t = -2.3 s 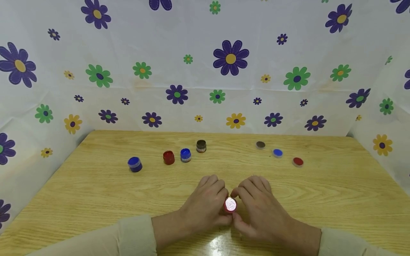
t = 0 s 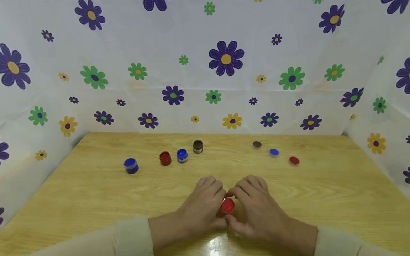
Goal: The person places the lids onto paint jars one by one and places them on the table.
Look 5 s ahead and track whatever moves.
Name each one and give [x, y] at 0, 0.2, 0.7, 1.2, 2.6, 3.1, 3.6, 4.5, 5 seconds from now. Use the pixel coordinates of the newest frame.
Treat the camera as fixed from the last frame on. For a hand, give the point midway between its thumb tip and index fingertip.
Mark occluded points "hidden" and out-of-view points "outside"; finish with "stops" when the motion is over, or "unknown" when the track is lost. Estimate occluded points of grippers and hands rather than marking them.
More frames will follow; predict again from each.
bright red paint jar: [227, 207] [227, 207] [228, 207] [227, 208] [228, 209] [228, 211] [228, 209] [221, 205] [194, 198]
bright red lid: [228, 206] [228, 206] [228, 206] [229, 207] [229, 207] [229, 210] [229, 206] [221, 204] [194, 194]
left hand: [219, 205] [219, 205] [219, 206] [219, 207] [219, 206] [218, 208] [220, 207] [213, 202] [188, 194]
right hand: [220, 202] [221, 202] [222, 203] [221, 203] [222, 203] [222, 204] [222, 203] [223, 198] [242, 186]

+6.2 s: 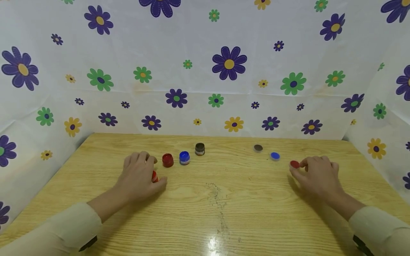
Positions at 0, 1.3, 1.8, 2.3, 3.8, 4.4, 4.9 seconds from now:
bright red paint jar: [155, 178] hidden hidden [148, 174] stops
bright red lid: [154, 175] hidden hidden [147, 169] stops
dark red paint jar: [168, 160] [168, 163] [171, 170] [186, 190] [220, 209] [222, 209] [223, 207]
dark red lid: [295, 164] [294, 165] [284, 174] [264, 194] [231, 209] [225, 207] [224, 205]
left hand: [157, 168] [163, 164] [167, 171] [181, 189] [212, 206] stops
right hand: [283, 165] [283, 165] [272, 175] [254, 192] [224, 206] [218, 204] [218, 203]

